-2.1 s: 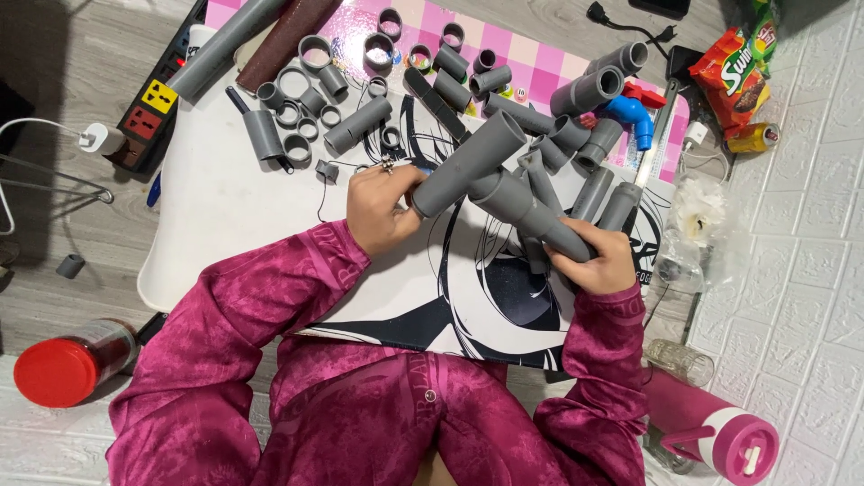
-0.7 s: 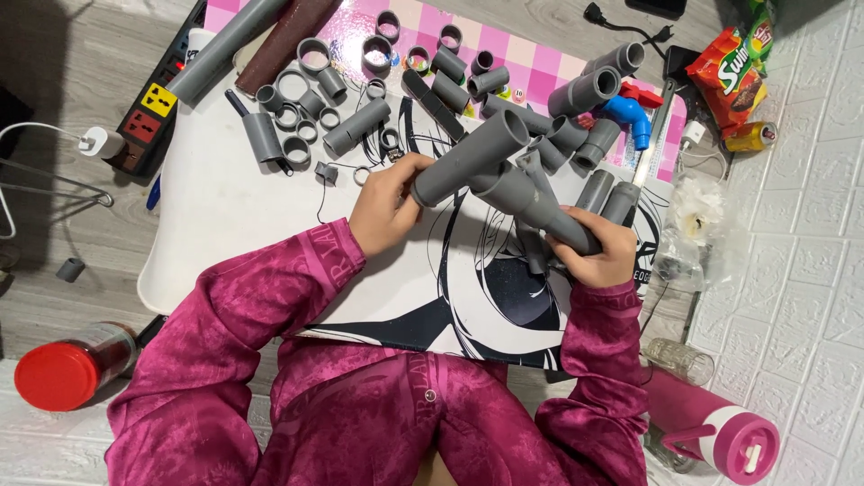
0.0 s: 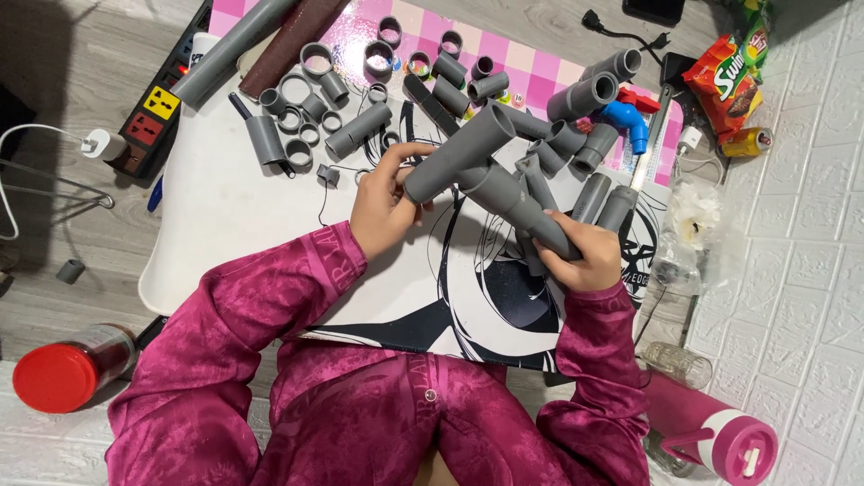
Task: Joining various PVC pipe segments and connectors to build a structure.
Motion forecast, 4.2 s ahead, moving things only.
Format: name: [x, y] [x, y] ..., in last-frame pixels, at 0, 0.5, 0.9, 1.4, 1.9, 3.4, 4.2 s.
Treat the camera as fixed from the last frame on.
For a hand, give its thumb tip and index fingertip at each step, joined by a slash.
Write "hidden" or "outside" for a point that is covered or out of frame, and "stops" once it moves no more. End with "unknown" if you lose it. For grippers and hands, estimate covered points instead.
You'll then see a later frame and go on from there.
gray T-shaped PVC pipe assembly: [494, 188] [494, 182] [497, 181] [480, 204] [470, 198] [489, 256] [486, 292]
left hand: [422, 179]/[431, 149] [422, 178]/[421, 143] [422, 173]/[417, 149] [432, 196]/[438, 162] [422, 180]/[430, 166] [435, 273]/[480, 240] [433, 274]/[477, 272]
right hand: [537, 240]/[545, 212] [536, 243]/[542, 213] [535, 244]/[541, 216] [531, 252]/[534, 222] [518, 249]/[522, 218] [532, 253]/[548, 228] [559, 228]/[576, 220]

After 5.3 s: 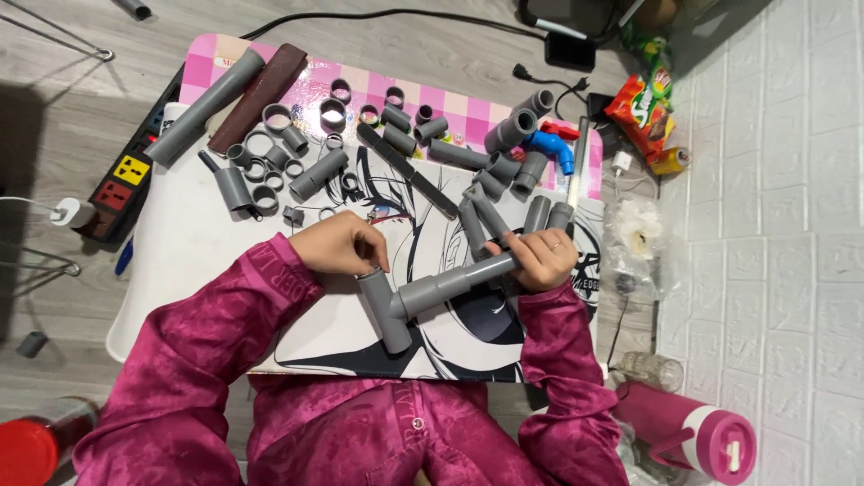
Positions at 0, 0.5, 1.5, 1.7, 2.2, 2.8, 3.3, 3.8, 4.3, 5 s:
gray T-shaped PVC pipe assembly: [423, 294] [425, 300] [512, 252] [531, 237] [511, 224] [492, 219] [479, 223] [467, 222] [470, 227] [470, 231]
small gray PVC ring: hidden hidden [379, 240] [381, 232] [384, 227] [399, 224] [399, 225] [397, 227] [391, 226] [389, 229]
left hand: [371, 274]/[385, 271] [372, 278]/[379, 272] [373, 230]/[376, 227] [372, 221]/[379, 216] [387, 240]/[385, 212] [379, 233]/[372, 226] [386, 241]/[383, 207] [390, 238]/[385, 214] [387, 239]/[383, 212] [386, 240]/[384, 219]
right hand: [494, 239]/[508, 235] [494, 241]/[506, 239] [535, 216]/[554, 227] [537, 225]/[555, 238] [537, 231]/[559, 234] [527, 240]/[554, 238] [533, 244]/[555, 242] [524, 243]/[546, 238] [522, 250]/[543, 242] [523, 254]/[545, 244]

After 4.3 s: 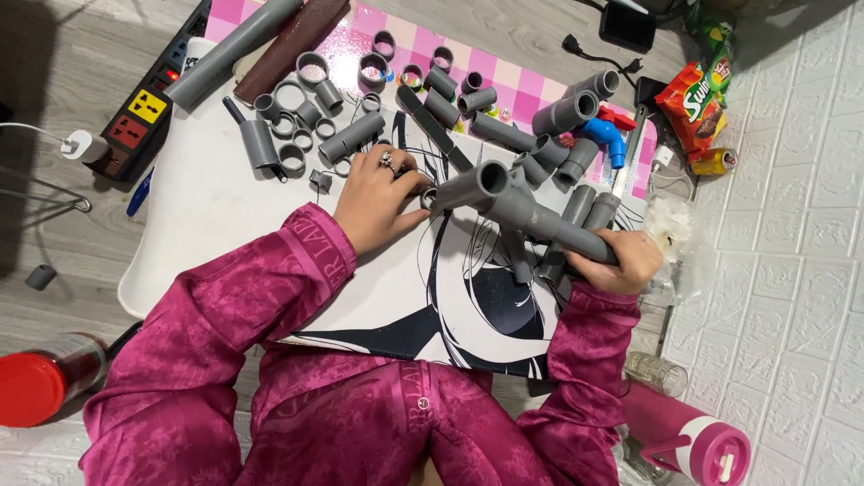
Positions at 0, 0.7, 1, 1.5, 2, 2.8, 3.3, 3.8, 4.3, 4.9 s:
gray T-shaped PVC pipe assembly: [513, 208] [513, 212] [507, 208] [544, 199] [521, 214] [529, 203] [525, 229] [529, 231] [505, 217] [535, 234]
right hand: [567, 239]/[592, 233] [570, 244]/[595, 236] [569, 237]/[596, 232] [586, 241]/[611, 235] [567, 244]/[593, 230] [583, 225]/[604, 220] [567, 229]/[598, 237] [563, 232]/[590, 236] stops

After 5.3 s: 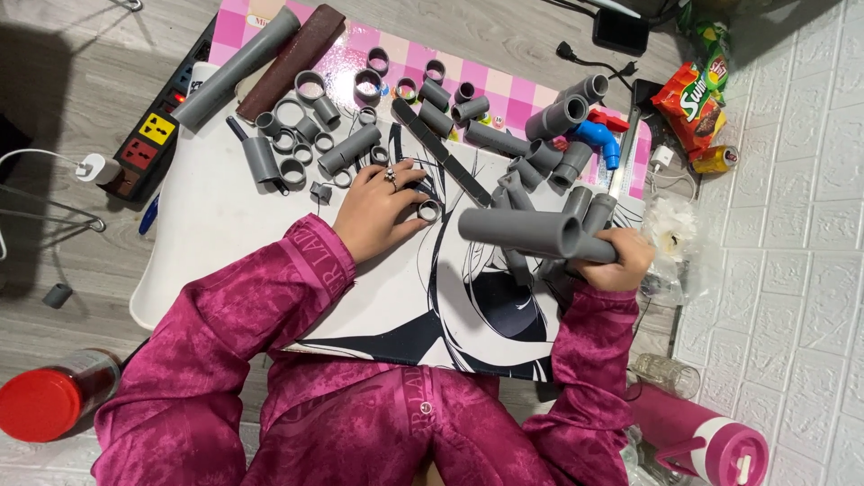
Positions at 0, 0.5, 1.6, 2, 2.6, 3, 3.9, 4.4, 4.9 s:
gray T-shaped PVC pipe assembly: [547, 236] [536, 243] [519, 229] [512, 227] [509, 227] [495, 229] [510, 217] [525, 226] [507, 235]
right hand: [571, 236]/[591, 239] [562, 240]/[583, 241] [568, 237]/[591, 239] [558, 236]/[583, 238] [560, 234]/[584, 238] [547, 239]/[573, 238] [556, 236]/[584, 237] [560, 236]/[587, 239] [551, 236]/[581, 238]

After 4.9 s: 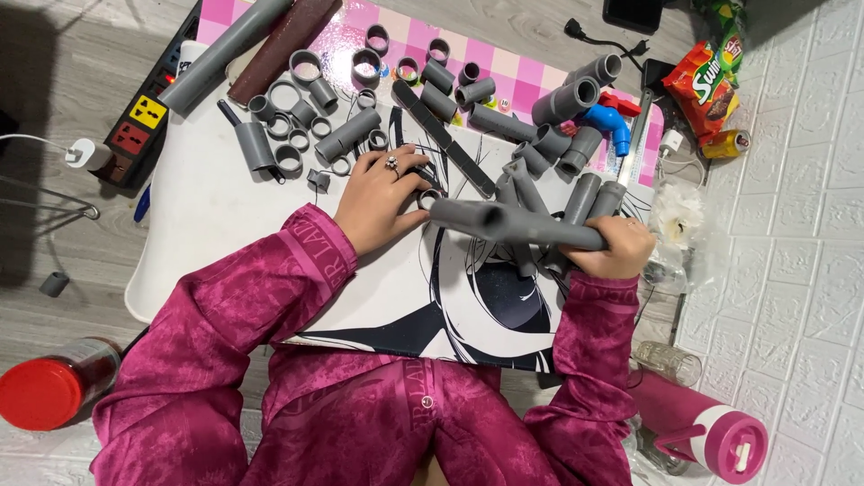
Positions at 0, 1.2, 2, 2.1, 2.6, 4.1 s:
gray T-shaped PVC pipe assembly: [512, 224] [505, 214] [507, 228] [525, 195] [540, 195] [506, 215]
right hand: [557, 226]/[588, 228] [560, 229]/[591, 230] [565, 230]/[594, 230] [574, 224]/[604, 227] [579, 224]/[607, 227] [566, 226]/[591, 230]

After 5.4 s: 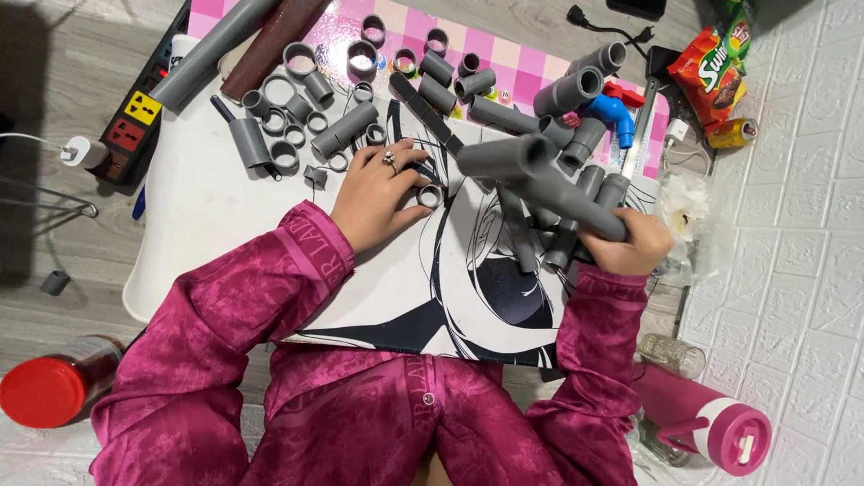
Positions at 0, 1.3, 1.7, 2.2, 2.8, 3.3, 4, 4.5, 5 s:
gray T-shaped PVC pipe assembly: [544, 181] [541, 192] [548, 194] [604, 186] [545, 206] [560, 218] [533, 209] [508, 197] [540, 207]
right hand: [579, 217]/[606, 220] [586, 219]/[602, 220] [588, 218]/[603, 216] [640, 202]/[659, 198] [618, 181]/[626, 192] [616, 171]/[617, 184] [603, 170]/[602, 184] stops

